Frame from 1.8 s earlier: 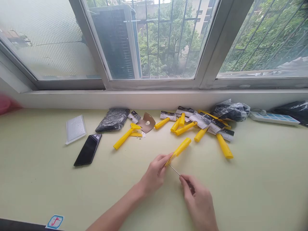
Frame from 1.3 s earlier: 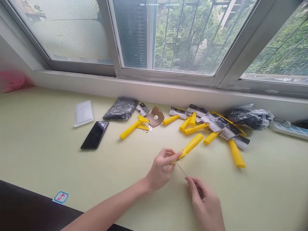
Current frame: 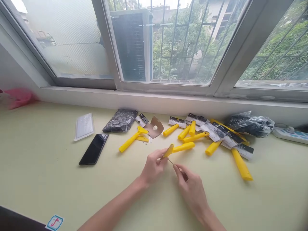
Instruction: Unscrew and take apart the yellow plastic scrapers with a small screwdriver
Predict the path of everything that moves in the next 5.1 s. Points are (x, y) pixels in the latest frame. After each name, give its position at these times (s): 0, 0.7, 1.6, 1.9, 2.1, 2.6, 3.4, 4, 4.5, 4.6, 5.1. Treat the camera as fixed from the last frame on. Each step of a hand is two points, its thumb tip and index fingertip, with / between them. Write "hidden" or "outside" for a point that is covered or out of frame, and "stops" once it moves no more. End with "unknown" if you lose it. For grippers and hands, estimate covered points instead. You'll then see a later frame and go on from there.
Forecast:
small screwdriver: (179, 169) (178, 176) (172, 162) (173, 162) (174, 165) (176, 164) (175, 163) (175, 162) (177, 165) stops
yellow plastic scraper: (178, 149) (176, 149) (165, 138) (167, 139) (168, 140) stops
left hand: (167, 158)/(170, 148) (164, 162)/(165, 150) (158, 154)/(159, 144) (160, 155)/(161, 144) (161, 155)/(162, 146) (162, 157)/(163, 154) (162, 157)/(163, 154) (164, 156)/(163, 156) (165, 156)/(164, 158) stops
right hand: (176, 168)/(173, 169) (172, 175)/(170, 168) (172, 160)/(171, 168) (172, 162)/(173, 170) (175, 163)/(173, 170) (175, 162)/(175, 171) (175, 163)/(175, 170) (175, 162)/(173, 167) (176, 164)/(177, 170) (175, 163)/(176, 170) (177, 162)/(176, 165)

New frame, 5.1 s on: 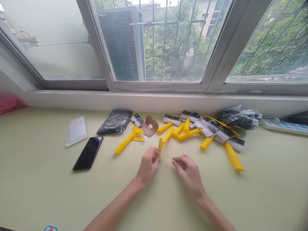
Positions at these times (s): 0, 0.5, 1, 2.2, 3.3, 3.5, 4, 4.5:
left hand: (161, 155)/(160, 158) (160, 156)/(160, 158) (160, 156)/(160, 158) (158, 158)/(159, 160) (163, 156)/(166, 152) (164, 157)/(164, 154) (162, 158)/(164, 151) (161, 158)/(163, 150)
right hand: (174, 160)/(173, 163) (176, 159)/(173, 165) (174, 159)/(174, 167) (174, 162)/(176, 168) (176, 161)/(173, 162) (176, 161)/(173, 162) (177, 161)/(177, 168) (176, 161)/(176, 167)

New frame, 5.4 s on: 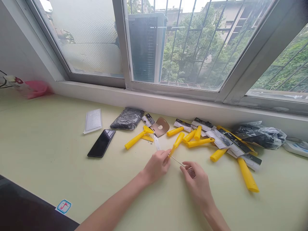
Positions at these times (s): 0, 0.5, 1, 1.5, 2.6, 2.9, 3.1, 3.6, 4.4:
small screwdriver: (184, 166) (182, 167) (184, 167) (190, 165) (177, 147) (175, 146) (179, 150) (179, 154) (178, 149)
yellow plastic scraper: (177, 143) (176, 143) (176, 144) (176, 146) (177, 136) (178, 138) (181, 140) (181, 144) (171, 137)
left hand: (169, 160)/(173, 152) (169, 160)/(171, 159) (170, 163)/(168, 159) (167, 160)/(164, 160) (164, 153)/(170, 148) (163, 151)/(169, 144) (164, 150)/(169, 145) (165, 149)/(166, 151) (168, 149)/(166, 147)
right hand: (183, 166)/(183, 168) (181, 167)/(182, 173) (183, 166)/(183, 173) (186, 166)/(187, 170) (171, 144)/(170, 147) (170, 145)/(169, 145) (171, 146)/(169, 145) (170, 152)/(168, 152) (168, 151)/(168, 151)

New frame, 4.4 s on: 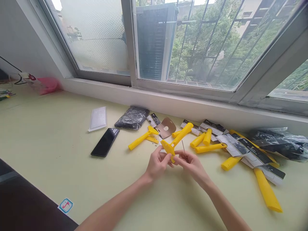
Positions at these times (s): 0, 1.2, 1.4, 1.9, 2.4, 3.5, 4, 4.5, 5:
small screwdriver: (185, 154) (189, 154) (199, 171) (187, 179) (187, 178) (186, 178) (190, 183) (188, 176) (189, 175)
yellow plastic scraper: (177, 140) (187, 149) (185, 150) (187, 155) (188, 155) (191, 157) (190, 151) (188, 150) (187, 149)
left hand: (174, 154)/(172, 151) (176, 158)/(170, 154) (173, 159)/(169, 155) (175, 162)/(170, 161) (174, 162)/(170, 164) (175, 163)/(172, 167) (175, 168)/(172, 173) (176, 169)/(173, 173) (175, 163)/(180, 164)
right hand: (174, 155)/(173, 155) (183, 154)/(179, 157) (194, 170)/(190, 165) (187, 184)/(181, 176) (186, 179)/(184, 184) (186, 176)/(183, 183) (183, 178)/(186, 189) (186, 174)/(186, 180) (187, 175)/(185, 178)

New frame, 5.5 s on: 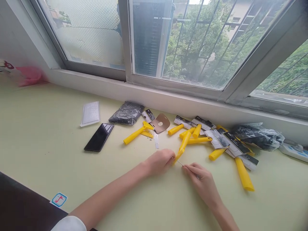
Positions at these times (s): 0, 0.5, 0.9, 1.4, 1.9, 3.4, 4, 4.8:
small screwdriver: (186, 167) (192, 172) (193, 171) (188, 169) (182, 175) (231, 178) (247, 188) (244, 164)
yellow plastic scraper: (183, 144) (186, 143) (185, 143) (176, 138) (163, 142) (161, 136) stops
yellow plastic scraper: (197, 130) (197, 130) (197, 130) (197, 130) (197, 130) (196, 125) (209, 174) (213, 160)
black and white cardboard sleeve: (202, 123) (202, 123) (202, 123) (202, 123) (202, 123) (202, 123) (210, 176) (155, 142)
left hand: (173, 159)/(174, 162) (176, 160)/(175, 164) (172, 161)/(175, 162) (164, 144)/(167, 142) (155, 148)/(156, 140) (202, 127)/(198, 123) (199, 177)/(205, 173) (172, 160)/(163, 134)
right hand: (185, 168)/(183, 174) (190, 171)/(186, 174) (190, 169)/(186, 173) (188, 169)/(182, 170) (175, 180)/(174, 173) (225, 171)/(215, 179) (230, 177)/(219, 178) (234, 155)/(230, 165)

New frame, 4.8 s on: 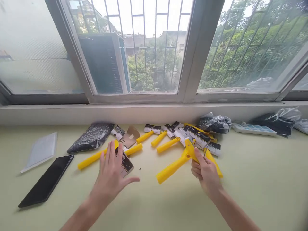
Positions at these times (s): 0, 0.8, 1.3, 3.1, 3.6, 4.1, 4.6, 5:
small screwdriver: (205, 155) (196, 176) (181, 171) hidden hidden (159, 161) (155, 163) (147, 160)
yellow plastic scraper: (182, 161) (155, 195) (152, 196) (152, 189) (152, 190) (151, 192) (151, 197) (150, 200)
left hand: (141, 178)/(128, 150) (168, 179)/(166, 174) (166, 177)/(173, 183) (165, 178)/(155, 161) (166, 178)/(156, 163) (165, 177)/(155, 162) (164, 177)/(155, 165) (165, 182)/(160, 165)
right hand: (194, 149)/(197, 161) (193, 175)/(195, 172) (173, 170)/(183, 175) unknown

